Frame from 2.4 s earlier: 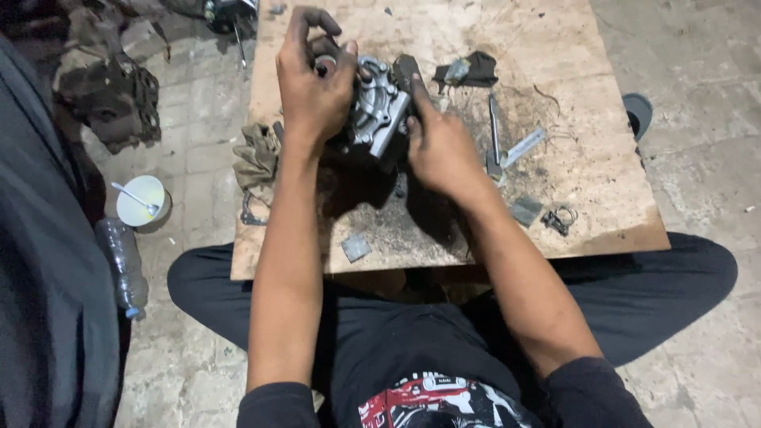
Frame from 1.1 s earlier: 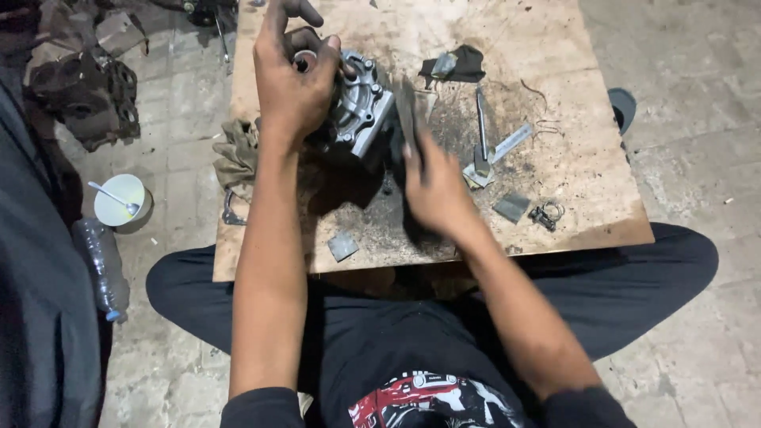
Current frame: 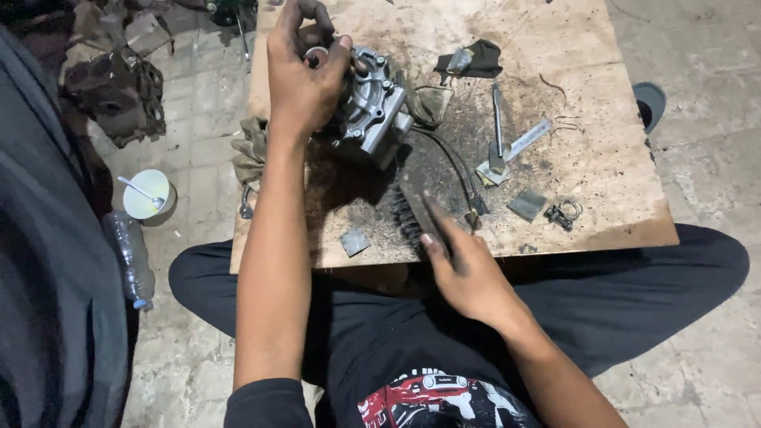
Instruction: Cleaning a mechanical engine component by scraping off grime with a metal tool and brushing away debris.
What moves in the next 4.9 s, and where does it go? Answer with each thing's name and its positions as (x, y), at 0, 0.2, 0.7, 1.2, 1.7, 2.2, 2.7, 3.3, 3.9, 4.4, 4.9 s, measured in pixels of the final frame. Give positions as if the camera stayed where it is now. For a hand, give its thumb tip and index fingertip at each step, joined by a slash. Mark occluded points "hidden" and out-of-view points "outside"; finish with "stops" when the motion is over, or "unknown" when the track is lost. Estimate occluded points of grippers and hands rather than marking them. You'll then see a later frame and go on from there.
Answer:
grey metal engine casing with cable: (363, 107) (364, 111) (335, 124) (330, 128) (329, 123) (330, 130) (319, 136) (317, 136) (314, 137) (309, 136) (307, 136)
wooden-handled wire brush: (422, 218) (459, 177) (399, 149) (398, 119) (395, 95) (388, 105) (377, 141) (378, 193) (366, 117) (360, 111) (362, 108)
left hand: (346, 45)/(332, 26) (341, 45)/(325, 29) (311, 75)/(289, 69) (295, 86)/(273, 78) (295, 90)/(272, 102) (287, 105)/(270, 125) (266, 115)/(247, 135) (255, 120)/(244, 148) (259, 119)/(248, 150) (252, 125)/(235, 140) (265, 130)/(246, 143)
right hand: (426, 244)/(422, 199) (459, 204)/(471, 158) (393, 191)/(403, 134) (390, 143)/(408, 90) (392, 115)/(398, 75) (383, 127)/(395, 72) (374, 166)/(374, 124) (382, 218)/(380, 166) (359, 142)/(364, 90) (361, 133)/(373, 79) (366, 138)/(374, 80)

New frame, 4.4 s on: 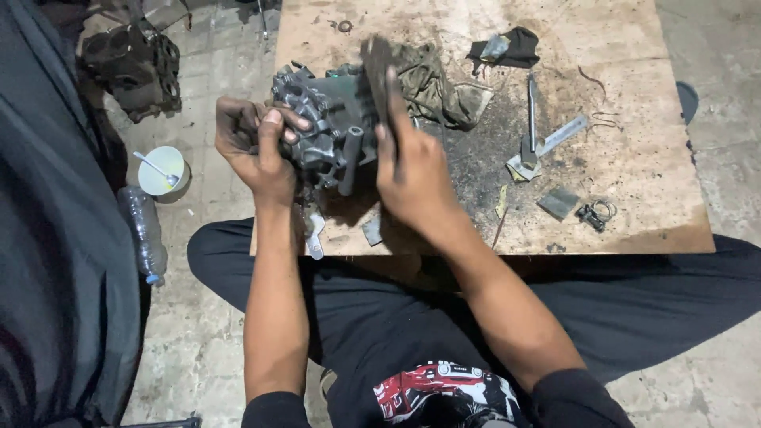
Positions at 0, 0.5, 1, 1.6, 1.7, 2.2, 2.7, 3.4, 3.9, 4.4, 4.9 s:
grey metal engine casing with cable: (328, 126) (327, 127) (333, 130) (336, 128) (335, 131) (336, 128) (334, 127) (338, 127) stops
wooden-handled wire brush: (382, 102) (383, 99) (390, 108) (391, 193) (393, 149) (391, 123) (386, 93) (402, 174) (402, 168) (409, 140) (413, 136)
left hand: (272, 114)/(254, 129) (285, 119)/(265, 132) (293, 104)/(276, 127) (288, 106)/(271, 130) (291, 109)/(275, 134) (292, 112)/(275, 134) (294, 112)/(275, 133) (299, 105)/(284, 132) (302, 112)/(287, 140) (304, 104)/(292, 128) (304, 111)/(293, 138)
right hand: (382, 124)/(398, 69) (387, 130)/(399, 70) (395, 133)/(394, 79) (401, 214)/(399, 166) (400, 171)/(401, 123) (391, 145)/(391, 88) (382, 111)/(389, 55) (399, 192)/(415, 140) (397, 191)/(416, 140) (399, 160)/(421, 112) (406, 157)/(423, 110)

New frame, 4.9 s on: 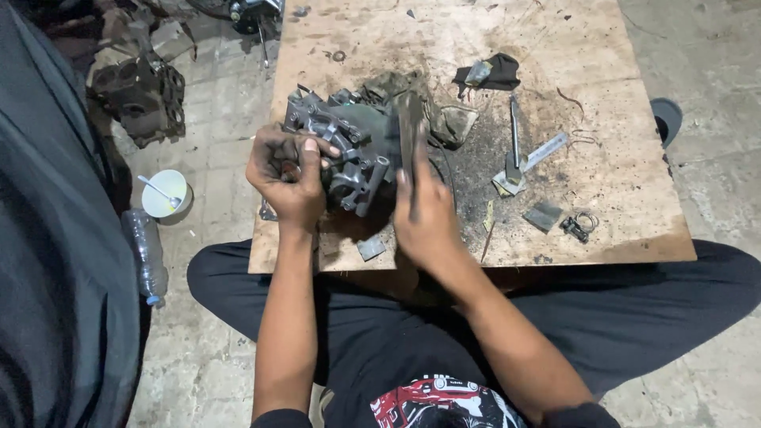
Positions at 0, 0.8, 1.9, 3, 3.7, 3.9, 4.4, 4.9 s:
wooden-handled wire brush: (409, 155) (427, 194) (443, 209) (455, 164) stops
thin metal scraper rod: (515, 131) (515, 131) (515, 131) (519, 128) (439, 174) (437, 191) (438, 185) (429, 182)
left hand: (308, 135)/(298, 159) (321, 123)/(312, 152) (307, 135)/(301, 157) (304, 137)/(297, 162) (298, 141)/(292, 165) (299, 137)/(292, 162) stops
right hand: (404, 175)/(418, 132) (434, 217)/(431, 177) (441, 226)/(431, 183) (517, 134)/(508, 115) (426, 148)/(419, 188) (417, 155)/(413, 203) (419, 155)/(426, 199) (412, 171)/(425, 208)

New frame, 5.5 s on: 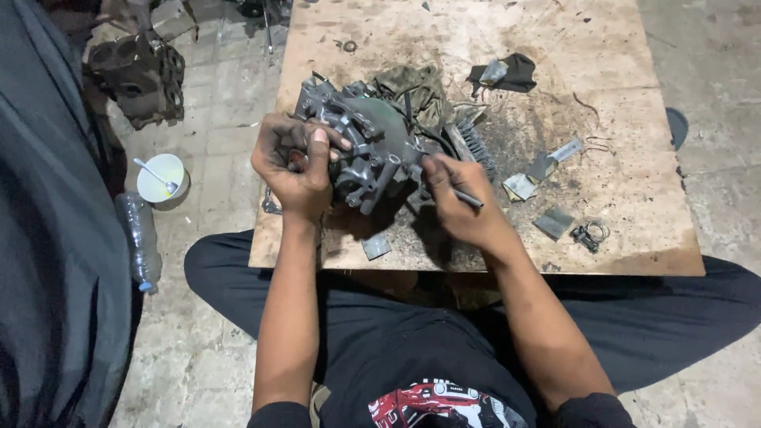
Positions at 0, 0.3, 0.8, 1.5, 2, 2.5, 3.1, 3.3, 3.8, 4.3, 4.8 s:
grey metal engine casing with cable: (358, 144) (359, 146) (356, 145) (358, 137) (343, 125) (331, 126) (331, 130) stops
thin metal scraper rod: (447, 181) (453, 185) (453, 195) (451, 193) (411, 192) (402, 188) (391, 183) (392, 180) (404, 176) (425, 185) (421, 186)
left hand: (315, 125)/(304, 152) (317, 125)/(305, 153) (312, 125)/(307, 154) (324, 106)/(312, 112) (306, 65)/(287, 65) (284, 63)/(270, 64) (289, 65)/(275, 66) (291, 63)/(274, 64) (304, 70)/(283, 70) stops
right hand: (429, 158)/(437, 200) (436, 160)/(438, 200) (436, 183)/(443, 216) (425, 181)/(445, 218) (396, 190)/(386, 178) (392, 192)/(388, 160) (383, 181)/(387, 193) (375, 177)/(357, 162) (382, 170)/(367, 155) (409, 182)/(400, 203) (408, 184)/(407, 206)

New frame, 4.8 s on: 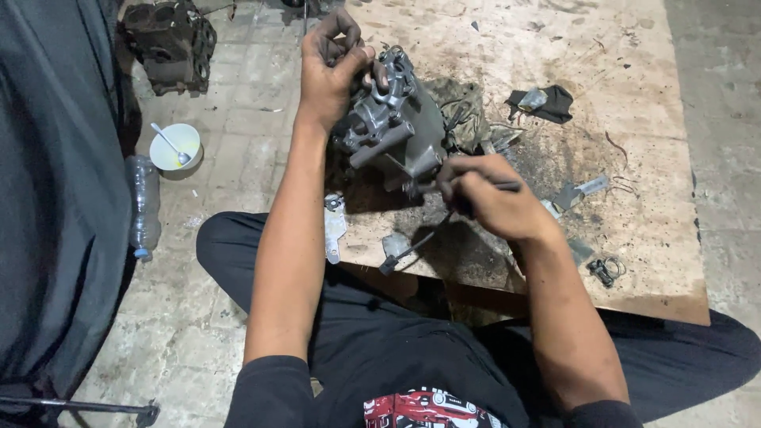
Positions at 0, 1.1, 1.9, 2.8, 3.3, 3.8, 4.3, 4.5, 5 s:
thin metal scraper rod: (470, 187) (435, 175) (446, 172) (449, 183) (458, 193) (482, 190) (449, 178) (438, 178) (437, 163)
left hand: (372, 52)/(352, 49) (354, 49)/(335, 49) (366, 56)/(349, 52) (377, 60)/(363, 54) (383, 66)/(371, 62) (360, 54)/(349, 47) (333, 62)/(320, 63) (337, 57)/(323, 57) (339, 56)/(329, 55)
right hand: (457, 183)/(451, 204) (433, 172)/(431, 184) (420, 160)/(430, 177) (431, 178)/(436, 186) (440, 191)/(432, 184) (470, 181)/(449, 175) (430, 174)/(434, 163) (421, 169)/(424, 169) (417, 156)/(414, 142)

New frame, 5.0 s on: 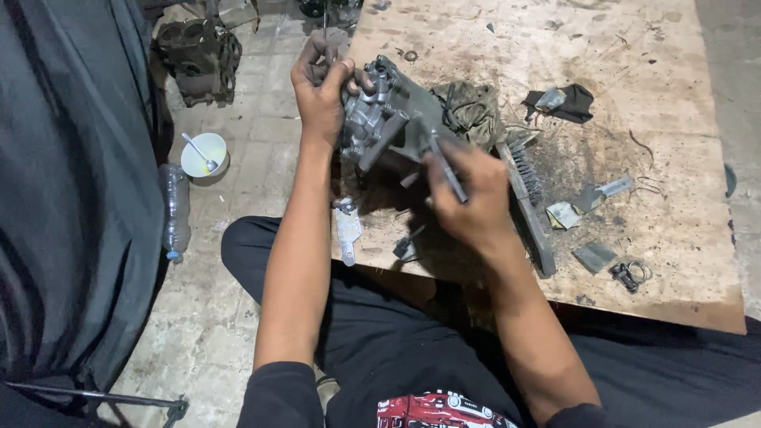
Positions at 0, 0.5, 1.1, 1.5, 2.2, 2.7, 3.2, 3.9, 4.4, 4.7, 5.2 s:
grey metal engine casing with cable: (389, 120) (387, 121) (385, 119) (388, 119) (391, 119) (391, 122) (399, 122) (426, 129) stops
thin metal scraper rod: (446, 166) (465, 176) (462, 155) (444, 169) (451, 169) (462, 162) (443, 184) (485, 221) (476, 220) (482, 219) (480, 214)
left hand: (349, 62)/(339, 62) (348, 62)/(335, 65) (345, 59)/(332, 61) (345, 59)/(333, 62) (345, 59)/(334, 60) (350, 59)/(335, 61) (366, 61)/(352, 54) (429, 65)/(417, 62) (430, 73)/(418, 65) stops
right hand: (425, 159)/(422, 146) (435, 170)/(425, 165) (443, 156)/(439, 131) (423, 164)/(411, 147) (431, 176)/(421, 175) (439, 159)/(431, 139) (456, 190)/(443, 174) (466, 227)/(455, 206) (468, 230)/(452, 204) (473, 224)/(458, 206) (457, 213)/(449, 196)

